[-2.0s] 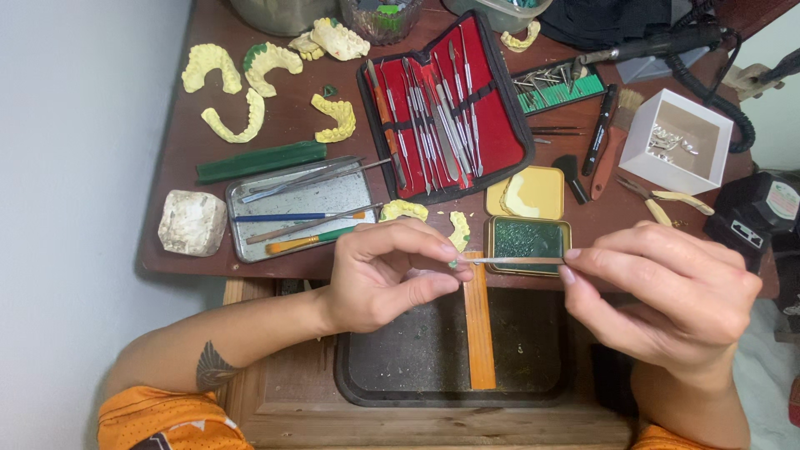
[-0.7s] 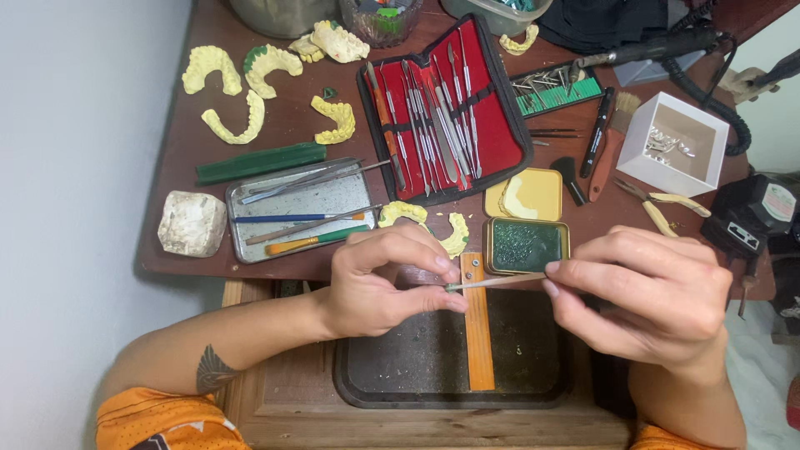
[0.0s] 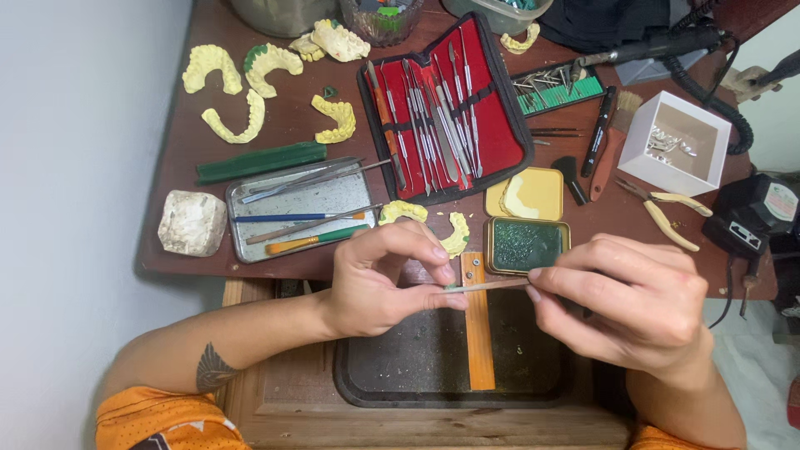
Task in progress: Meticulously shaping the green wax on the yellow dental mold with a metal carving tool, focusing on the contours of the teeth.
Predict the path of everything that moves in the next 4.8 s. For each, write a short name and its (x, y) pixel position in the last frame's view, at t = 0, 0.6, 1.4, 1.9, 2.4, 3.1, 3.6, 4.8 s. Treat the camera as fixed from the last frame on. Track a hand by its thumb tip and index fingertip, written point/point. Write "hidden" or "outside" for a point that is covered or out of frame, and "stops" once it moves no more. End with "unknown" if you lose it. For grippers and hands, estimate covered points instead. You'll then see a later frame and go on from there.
thin metal needle file: (490, 285) (488, 284) (490, 287) (485, 288) (467, 289) (476, 291) (463, 292) (514, 280)
right hand: (528, 283)/(538, 277) (529, 283)/(537, 276) (531, 280)/(539, 280) (523, 288)/(531, 281) (513, 290)/(520, 280) (521, 289)/(526, 284) (509, 296)/(515, 286) (562, 269)/(574, 270)

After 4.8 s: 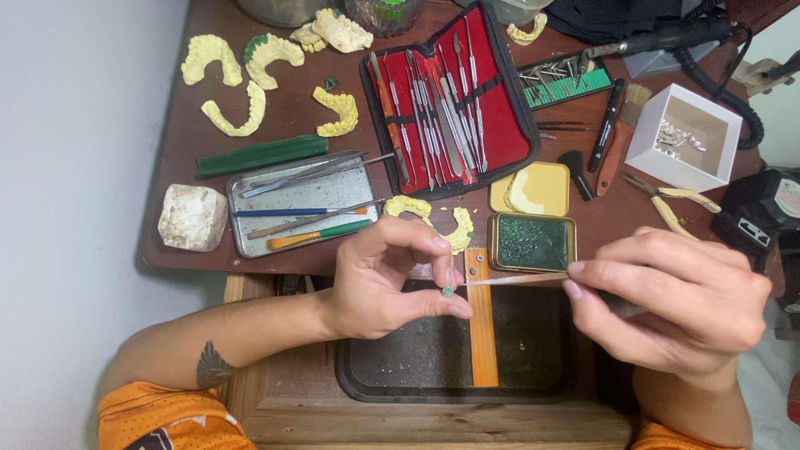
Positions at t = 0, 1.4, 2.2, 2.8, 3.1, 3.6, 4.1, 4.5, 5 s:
thin metal needle file: (520, 279) (514, 279) (503, 289) (506, 280) (508, 289) (482, 278) (519, 272) (506, 290) (497, 291)
left hand: (460, 318)/(439, 251) (457, 309)/(436, 240) (462, 312)/(433, 248) (459, 310)/(439, 246) (459, 308)/(436, 250) (460, 301)/(438, 237) (460, 310)/(432, 241) (463, 315)/(432, 248) (464, 318)/(433, 255)
right hand: (569, 268)/(581, 269) (560, 268)/(572, 269) (549, 280)/(555, 282) (554, 270)/(563, 270) (555, 277)/(563, 280) (523, 276)/(532, 273) (566, 261)/(577, 265) (549, 281)/(560, 282) (540, 282)/(550, 282)

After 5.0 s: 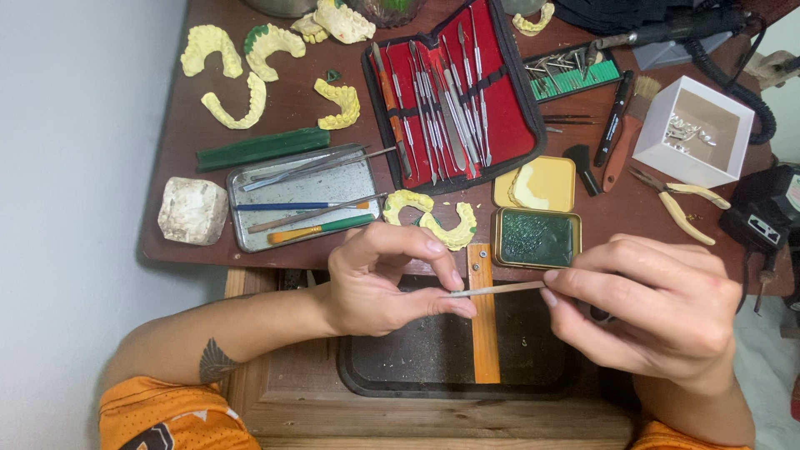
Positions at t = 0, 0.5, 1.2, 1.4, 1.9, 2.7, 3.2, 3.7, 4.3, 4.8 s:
thin metal needle file: (500, 289) (490, 290) (514, 287) (494, 289) (487, 288) (532, 271) (501, 278) (504, 281) (499, 281) (505, 286)
left hand: (466, 316)/(436, 251) (466, 317)/(434, 251) (467, 313)/(437, 247) (466, 316)/(439, 248) (465, 312)/(440, 247) (469, 292)/(456, 279) (464, 298)/(432, 240) (466, 299)/(427, 233) (470, 301)/(435, 232) (472, 302)/(438, 231)
right hand: (545, 280)/(555, 280) (533, 287)/(543, 280) (560, 272)/(572, 273) (537, 283)/(548, 278) (532, 281)/(543, 278) (581, 260)/(593, 258) (548, 267)/(559, 271) (548, 271)/(562, 272) (544, 278)/(552, 276) (553, 278)/(561, 281)

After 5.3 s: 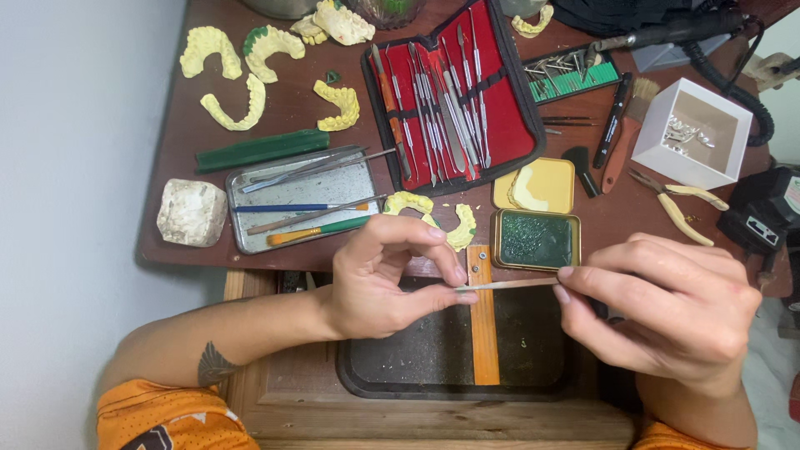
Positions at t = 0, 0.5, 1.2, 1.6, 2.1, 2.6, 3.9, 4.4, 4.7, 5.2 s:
thin metal needle file: (512, 284) (486, 281) (489, 277) (472, 277) (495, 264) (487, 279) (472, 275) (469, 272) (468, 273) (506, 261)
small green wax piece: (461, 288) (458, 284) (455, 275) (459, 280) (457, 282) (455, 275) stops
left hand: (469, 305)/(434, 242) (462, 288)/(436, 228) (459, 279)/(430, 217) (461, 277)/(433, 218) (464, 284)/(434, 218) (462, 281)/(432, 215) (465, 276)/(437, 218) (458, 272)/(432, 217) stops
right hand: (556, 274)/(570, 275) (529, 276)/(542, 273) (535, 279)/(546, 276) (522, 280)/(533, 275) (533, 264)/(542, 264) (531, 278)/(542, 278) (517, 288)/(527, 279) (513, 284)/(522, 274) (511, 287)/(519, 277) (547, 265)/(554, 273)

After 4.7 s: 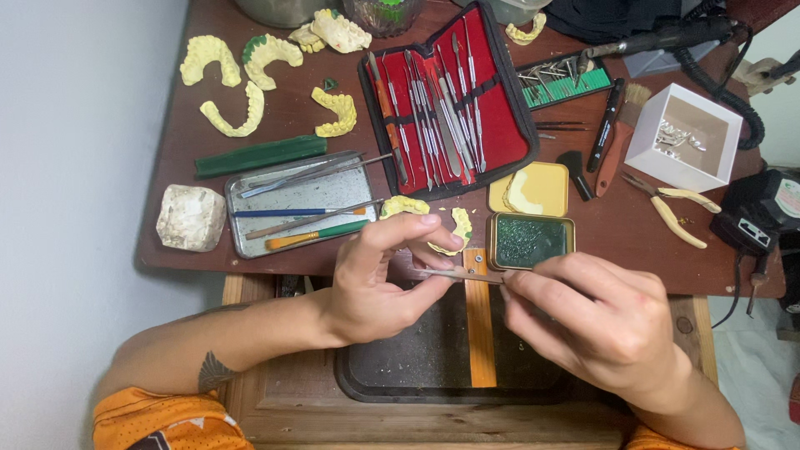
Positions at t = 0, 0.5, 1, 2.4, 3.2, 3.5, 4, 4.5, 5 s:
thin metal needle file: (462, 275) (499, 263) (480, 273) (508, 284) (493, 285) (493, 286) (512, 282) (488, 284) (478, 286)
left hand: (456, 271)/(428, 221) (456, 272)/(431, 222) (453, 276)/(429, 222) (456, 284)/(434, 243) (463, 300)/(428, 231) (465, 302)/(430, 231) (464, 296)/(423, 231) (467, 296)/(428, 231) (465, 300)/(429, 235)
right hand: (504, 289)/(513, 279) (539, 266)/(546, 274) (524, 279)/(534, 279) (556, 271)/(567, 274) (537, 283)/(544, 279) (537, 282)/(548, 282) (554, 275)/(567, 276) (533, 283)/(543, 280) (523, 287)/(532, 281)

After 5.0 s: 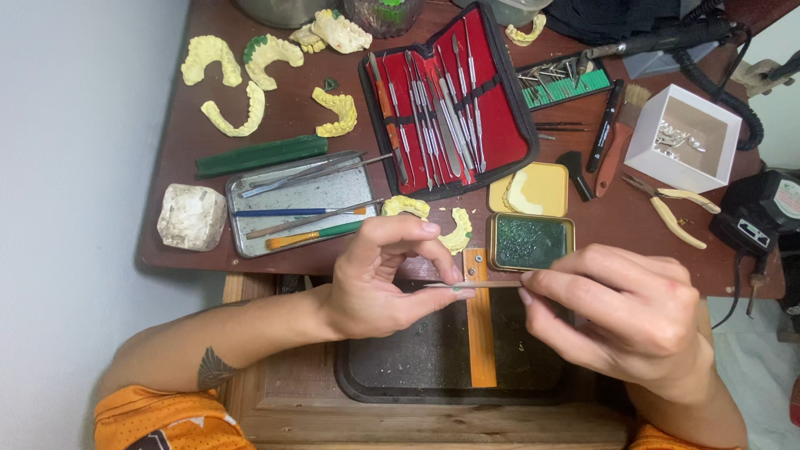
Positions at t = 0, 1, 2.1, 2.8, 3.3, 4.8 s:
thin metal needle file: (478, 285) (504, 285) (497, 290) (465, 294) (510, 289) (482, 285)
right hand: (523, 287)/(532, 280) (550, 276)/(560, 282) (542, 285)/(552, 285) (515, 295)/(525, 288) (559, 282)/(569, 285) (526, 287)/(537, 281)

